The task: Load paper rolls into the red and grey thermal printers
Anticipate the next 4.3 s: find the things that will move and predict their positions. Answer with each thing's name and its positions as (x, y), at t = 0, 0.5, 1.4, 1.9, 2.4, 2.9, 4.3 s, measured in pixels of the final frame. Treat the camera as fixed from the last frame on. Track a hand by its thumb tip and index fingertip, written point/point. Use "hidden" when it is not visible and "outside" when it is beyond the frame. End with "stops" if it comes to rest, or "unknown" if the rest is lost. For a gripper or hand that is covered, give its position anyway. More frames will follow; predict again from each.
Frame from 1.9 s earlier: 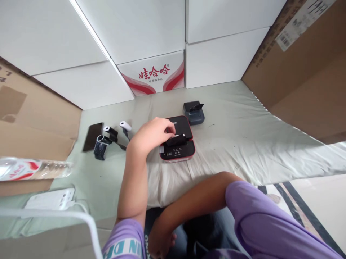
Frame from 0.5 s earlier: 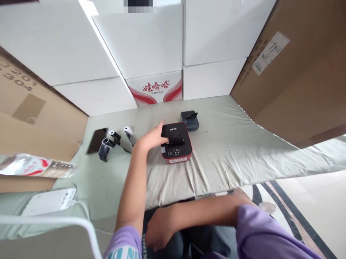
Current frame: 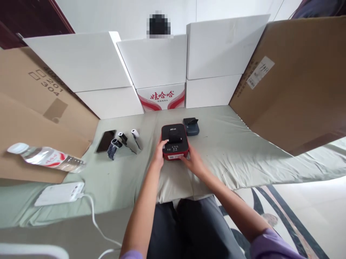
red and black thermal printer: (175, 141) (161, 122) (166, 124) stops
small grey thermal printer: (191, 127) (191, 127) (189, 126) (186, 139) (186, 138) (186, 138) (185, 136)
left hand: (167, 138)/(168, 133) (153, 126)/(153, 118) (175, 139)/(177, 138) (177, 137)/(179, 132) (177, 144)/(180, 133) (177, 144)/(180, 134) (185, 133)/(187, 133)
right hand: (180, 155)/(183, 139) (165, 134)/(170, 122) (184, 134)/(196, 122) (180, 146)/(194, 132) (180, 146)/(196, 131) (181, 147)/(194, 132) (180, 149)/(193, 132)

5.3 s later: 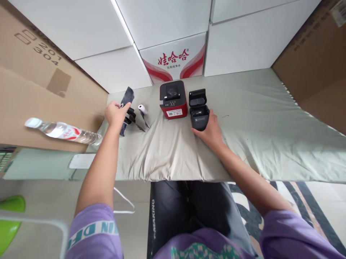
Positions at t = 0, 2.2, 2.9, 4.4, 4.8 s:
paper roll with short black tail: (125, 101) (136, 114) stops
paper roll with long printed tail: (131, 114) (126, 112) (182, 100) (201, 113) (201, 112)
left hand: (130, 105)/(121, 109) (127, 116)/(129, 110) (191, 107)/(196, 98) (189, 118)/(199, 111) (188, 118)/(199, 109)
right hand: (192, 128)/(210, 108) (192, 129)/(208, 108) (196, 124)/(208, 106) (204, 111)/(198, 107) (203, 110)/(199, 106)

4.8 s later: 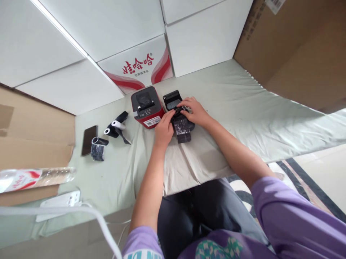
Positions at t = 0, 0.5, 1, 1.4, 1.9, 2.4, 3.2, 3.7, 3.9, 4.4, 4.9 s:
small grey thermal printer: (178, 115) (179, 115) (182, 121) stops
left hand: (169, 123)/(177, 111) (170, 124)/(179, 116) (165, 120)/(169, 110) (170, 122)/(178, 117) (169, 123)/(176, 115) (170, 122)/(178, 117) (170, 127)/(172, 123) (173, 128)/(173, 124) (172, 128)/(173, 125) (170, 127)/(170, 121) (169, 127)/(170, 120)
right hand: (181, 111)/(176, 108) (182, 111)/(180, 113) (186, 99)/(182, 97) (182, 114)/(176, 104) (183, 113)/(177, 102) (182, 113)/(176, 104) (186, 100)/(181, 100) (189, 97)/(184, 98) (188, 98)/(184, 98) (184, 106)/(183, 99) (198, 130)/(190, 116)

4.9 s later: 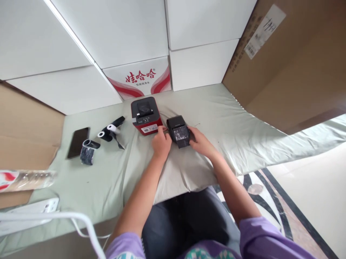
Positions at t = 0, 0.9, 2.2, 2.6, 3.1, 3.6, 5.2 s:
small grey thermal printer: (178, 131) (178, 126) (176, 123) (176, 125) stops
paper roll with short black tail: (105, 135) (105, 135) (105, 135) (105, 135) (108, 131) (171, 89) (175, 125)
paper roll with long printed tail: hidden (176, 122) (82, 130) (94, 130) (105, 130) (113, 130) (113, 130)
left hand: (165, 135)/(166, 128) (167, 133)/(166, 118) (169, 132)/(168, 121) stops
right hand: (191, 140)/(184, 126) (183, 114)/(178, 117) (87, 129)/(75, 127) (98, 149)/(92, 150) (103, 134)/(98, 138) (170, 92)/(168, 97) (177, 117)/(177, 106)

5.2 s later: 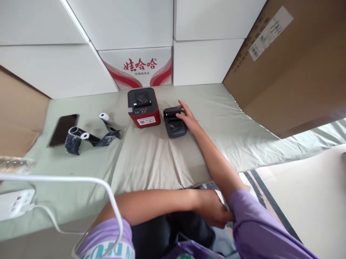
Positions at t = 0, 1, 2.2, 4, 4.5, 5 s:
red and black thermal printer: (144, 107) (144, 107) (144, 107) (141, 104) (144, 106) (165, 126)
small grey thermal printer: (175, 122) (172, 120) (174, 124) (174, 105) stops
right hand: (176, 112)/(177, 100) (178, 119)/(171, 116) (175, 119)/(170, 110) (133, 119)/(154, 95) (131, 119)/(151, 100) (151, 141)/(165, 128)

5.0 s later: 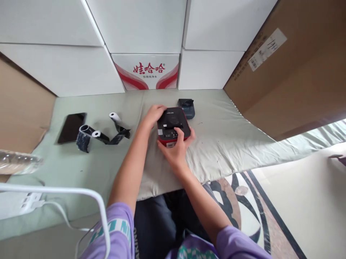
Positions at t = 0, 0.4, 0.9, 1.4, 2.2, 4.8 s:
wide black paper roll: hidden hidden hidden (175, 119) (174, 123) (123, 122)
left hand: (166, 106)/(167, 110) (157, 105)/(163, 109) (162, 105)/(165, 104) (160, 105)/(166, 105) (157, 104)/(164, 106) unknown
right hand: (162, 141)/(176, 128) (166, 129)/(181, 102) (160, 131)/(152, 104) (185, 101)/(184, 88) (183, 118)/(178, 121) (109, 110)/(101, 107)

